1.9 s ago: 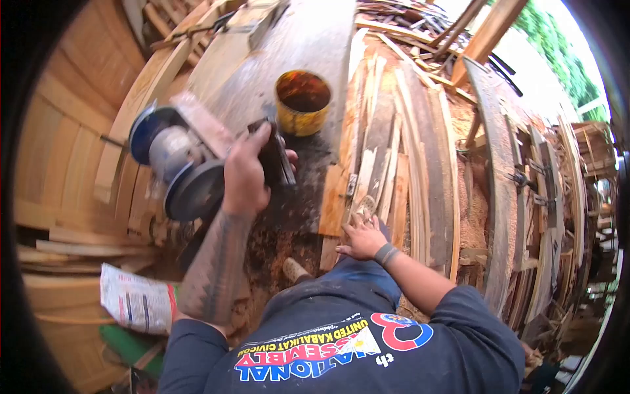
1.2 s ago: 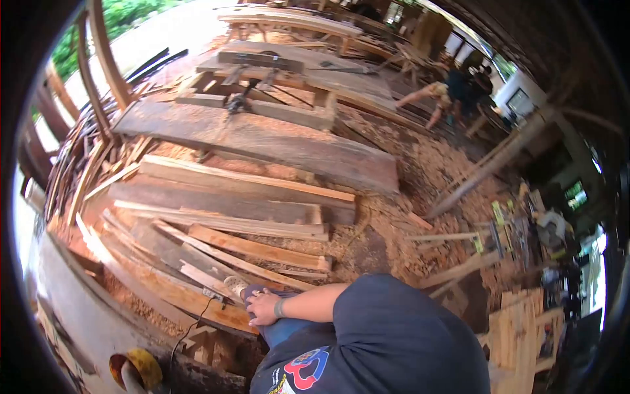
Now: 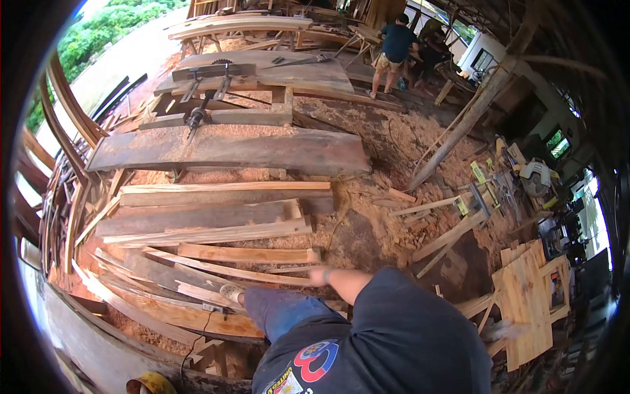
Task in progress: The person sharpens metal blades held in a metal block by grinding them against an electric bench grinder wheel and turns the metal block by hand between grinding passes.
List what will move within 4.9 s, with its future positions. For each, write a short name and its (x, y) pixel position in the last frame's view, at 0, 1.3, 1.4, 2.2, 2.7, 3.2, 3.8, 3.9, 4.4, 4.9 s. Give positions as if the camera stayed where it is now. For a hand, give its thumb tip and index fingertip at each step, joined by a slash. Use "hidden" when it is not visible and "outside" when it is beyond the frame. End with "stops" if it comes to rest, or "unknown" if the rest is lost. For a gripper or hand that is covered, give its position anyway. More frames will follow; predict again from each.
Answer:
left hand: (116, 355)/(110, 354) outside outside outside outside outside outside outside outside outside
right hand: (304, 288)/(312, 283) (281, 304)/(276, 299) (281, 305)/(276, 300) outside outside outside outside outside outside outside

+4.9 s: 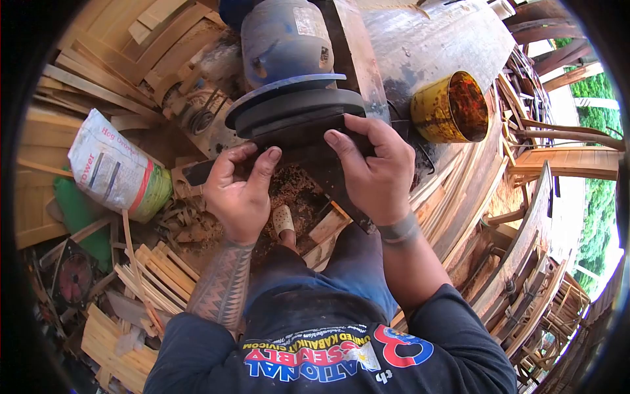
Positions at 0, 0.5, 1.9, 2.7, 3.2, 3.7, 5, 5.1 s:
metal blade-holder block with blades: (299, 131) (305, 125) (317, 123) (283, 133) (276, 134) (314, 124) (366, 118) (361, 118)
left hand: (271, 152)/(257, 146) (278, 144)/(263, 140) (291, 140)/(273, 138) (256, 147)/(240, 143) (248, 150)/(233, 146) (287, 140)/(267, 137) (347, 133)/(327, 128) (341, 133)/(321, 130)
right hand: (332, 135)/(347, 123) (336, 130)/(351, 119) (350, 128)/(362, 117) (312, 136)/(327, 123) (304, 138)/(320, 126) (344, 129)/(357, 117) (395, 121)/(401, 111) (390, 121)/(398, 112)

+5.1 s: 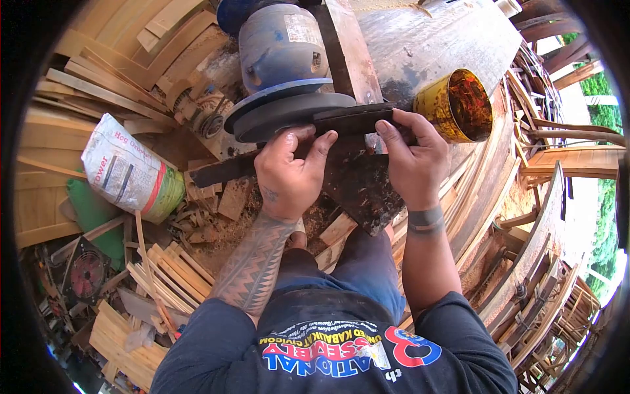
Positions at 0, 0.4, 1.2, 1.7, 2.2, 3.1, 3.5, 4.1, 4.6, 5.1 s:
metal blade-holder block with blades: (352, 120) (322, 126) (277, 138) (275, 139) (297, 129) (324, 124) (336, 121) (359, 117) (371, 117) (402, 164)
left hand: (332, 135)/(313, 133) (298, 142)/(281, 140) (253, 150)/(238, 149) (249, 151)/(235, 151) (273, 145)/(254, 145) (300, 141)/(279, 138) (311, 139)/(291, 137) (338, 133)/(315, 130) (348, 131)/(328, 130) (390, 199)/(378, 190)
right hand: (382, 122)/(391, 113) (351, 129)/(363, 116) (307, 138)/(321, 129) (303, 140)/(317, 130) (328, 133)/(343, 119) (354, 130)/(365, 119) (367, 126)/(377, 117) (389, 122)/(397, 111) (401, 122)/(410, 111) (421, 167)/(430, 145)

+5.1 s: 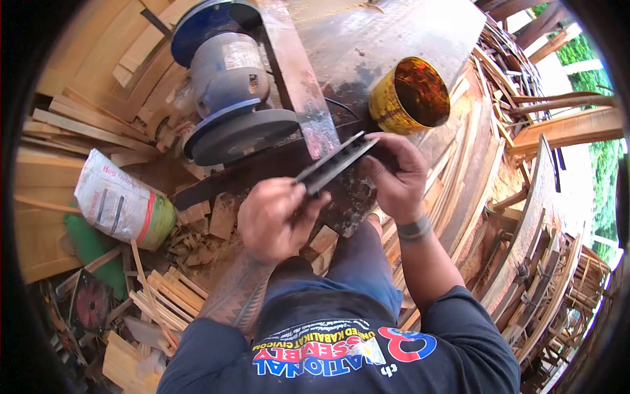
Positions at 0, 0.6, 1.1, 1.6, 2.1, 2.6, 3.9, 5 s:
metal blade-holder block with blades: (335, 164) (346, 228) (275, 176) (236, 160) (233, 155) (237, 151) (270, 135) (303, 126)
left hand: (326, 199)/(304, 191) (328, 268)/(323, 272) (256, 202)/(237, 194) (220, 180)/(209, 174) (218, 175)/(207, 170) (221, 169)/(208, 168) (252, 155)/(238, 154) (284, 142)/(268, 140)
right hand: (361, 162)/(367, 139) (368, 207)/(376, 185) (304, 179)/(315, 166) (261, 158)/(275, 142) (256, 155)/(270, 140) (260, 150)/(274, 139) (297, 135)/(310, 123) (332, 125)/(343, 115)

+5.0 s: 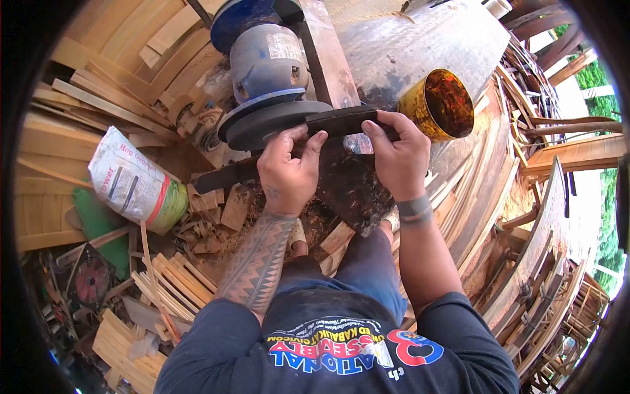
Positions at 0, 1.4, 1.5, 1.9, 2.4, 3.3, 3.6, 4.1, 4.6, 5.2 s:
metal blade-holder block with blades: (342, 121) (285, 133) (283, 135) (283, 165) (360, 297) (406, 343) (395, 344) (389, 350) (385, 336) (440, 108)
left hand: (323, 133)/(307, 129) (265, 149)/(252, 148) (262, 150)/(249, 149) (269, 189)/(248, 179) (347, 347)/(332, 350) (376, 380)/(401, 367) (367, 384)/(401, 364) (362, 390)/(390, 370) (359, 373)/(366, 362) (322, 292)/(313, 272)
right hand: (369, 124)/(379, 115) (312, 134)/(325, 124) (309, 135)/(322, 124) (314, 164)/(324, 150) (377, 270)/(374, 240) (431, 317)/(431, 284) (415, 313)/(412, 279) (410, 318)/(409, 288) (411, 305)/(410, 275) (455, 91)/(454, 91)

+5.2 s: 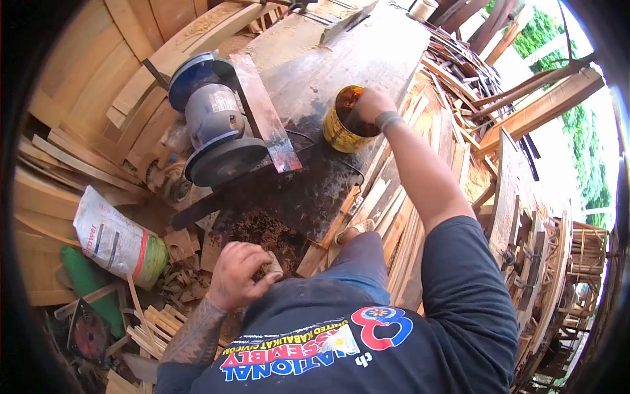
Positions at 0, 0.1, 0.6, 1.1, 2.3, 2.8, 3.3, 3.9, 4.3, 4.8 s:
metal blade-holder block with blades: (355, 118) (354, 118) (349, 116) (341, 114) (233, 165) (242, 161) (230, 167) (223, 172) (216, 177) (225, 170)
left hand: (278, 277)/(267, 261) (273, 279)/(262, 266) (263, 288)/(254, 277) (253, 218)/(255, 212) (221, 178)/(211, 178) (230, 172)/(219, 172) (217, 179)/(207, 177) (210, 184)/(199, 182) (204, 187)/(195, 186) (212, 182)/(203, 181)
right hand: (364, 101)/(364, 101) (356, 107)/(356, 109) (349, 110)/(355, 107) (352, 111)/(365, 108) (250, 160)/(258, 152) (260, 155)/(268, 149) (246, 162)/(255, 154) (238, 167)/(246, 158) (231, 170)/(238, 163) (241, 164)/(249, 156)

